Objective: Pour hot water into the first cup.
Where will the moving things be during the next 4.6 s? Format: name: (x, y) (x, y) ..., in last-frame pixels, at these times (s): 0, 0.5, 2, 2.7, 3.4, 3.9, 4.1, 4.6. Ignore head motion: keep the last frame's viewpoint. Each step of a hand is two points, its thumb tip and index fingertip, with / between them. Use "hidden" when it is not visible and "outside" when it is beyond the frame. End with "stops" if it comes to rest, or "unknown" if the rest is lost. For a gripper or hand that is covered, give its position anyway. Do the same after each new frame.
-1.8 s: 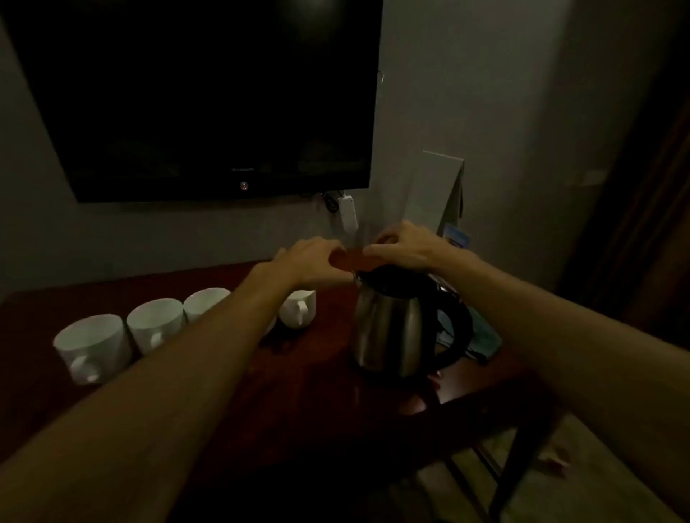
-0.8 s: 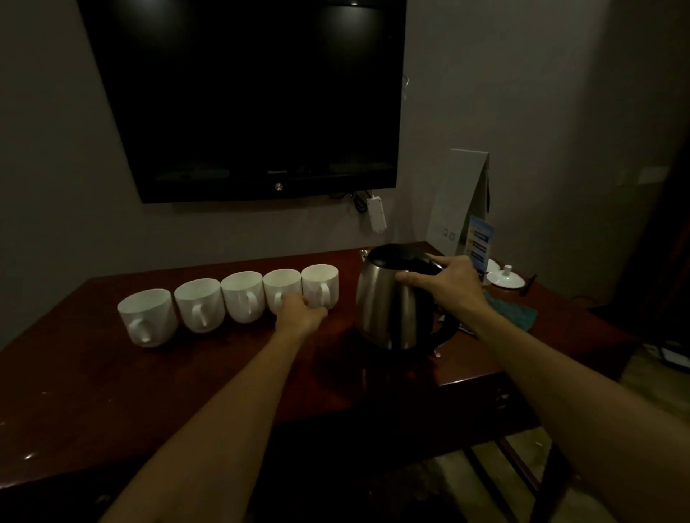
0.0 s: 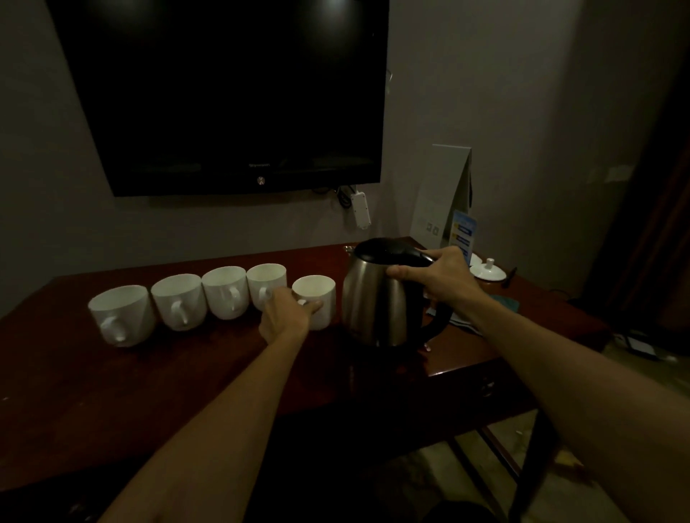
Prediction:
stainless steel electric kettle: (386, 297) (394, 324) (380, 316) (377, 314) (376, 311) stops
white ceramic cup: (315, 301) (310, 330) (305, 320) (307, 319) (307, 319) (306, 318) stops
left hand: (318, 300)/(300, 299) (312, 327)/(287, 326) (303, 320)/(287, 312) (304, 316)/(287, 311) (304, 314)/(288, 309) (305, 314)/(287, 306) (304, 314)/(284, 305) (301, 313)/(279, 302)
right hand: (391, 271)/(400, 263) (406, 291)/(416, 289) (383, 275)/(406, 281) (378, 275)/(399, 277) (375, 272)/(394, 272) stops

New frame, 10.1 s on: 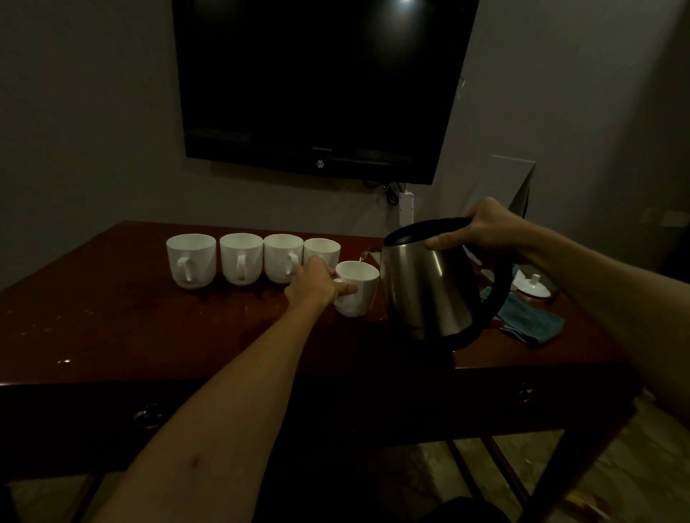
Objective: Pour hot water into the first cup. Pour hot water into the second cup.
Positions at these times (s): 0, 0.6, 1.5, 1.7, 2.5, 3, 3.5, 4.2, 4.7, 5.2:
right hand: (433, 244)/(449, 249) (432, 244)/(450, 248) (429, 242)/(450, 248) (429, 241)/(449, 247) (432, 241)/(422, 222) (431, 241)/(422, 223) (432, 241)/(422, 225) (435, 243)/(427, 223) (447, 264)/(452, 234) (451, 262)/(463, 233)

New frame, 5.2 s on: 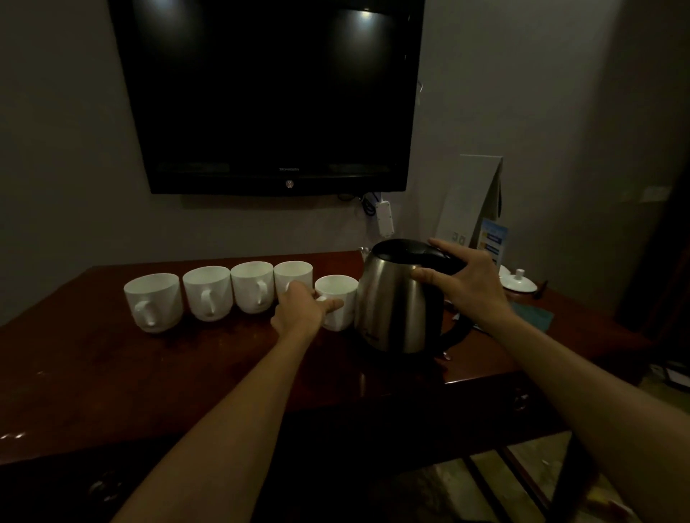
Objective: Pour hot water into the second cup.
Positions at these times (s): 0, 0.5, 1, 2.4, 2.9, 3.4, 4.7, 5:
stainless steel electric kettle: (402, 301) (410, 293) (412, 293) (408, 295) (411, 306) (412, 315) (394, 310) (395, 309)
white ceramic cup: (336, 302) (343, 292) (341, 284) stops
white ceramic cup: (293, 280) (293, 280) (293, 280) (298, 293) (311, 316) (314, 324) stops
left hand: (339, 299)/(321, 300) (351, 288)/(332, 288) (345, 278)/(329, 283) (305, 292)/(282, 286) (308, 312)/(283, 296) (311, 324)/(298, 317) (310, 323)/(298, 312) (309, 324)/(296, 321)
right hand: (416, 274)/(429, 240) (421, 267)/(431, 239) (421, 268)/(432, 236) (422, 268)/(433, 235) (428, 279)/(432, 242) (422, 270)/(414, 240) (391, 264)/(375, 240) (388, 263)/(376, 239)

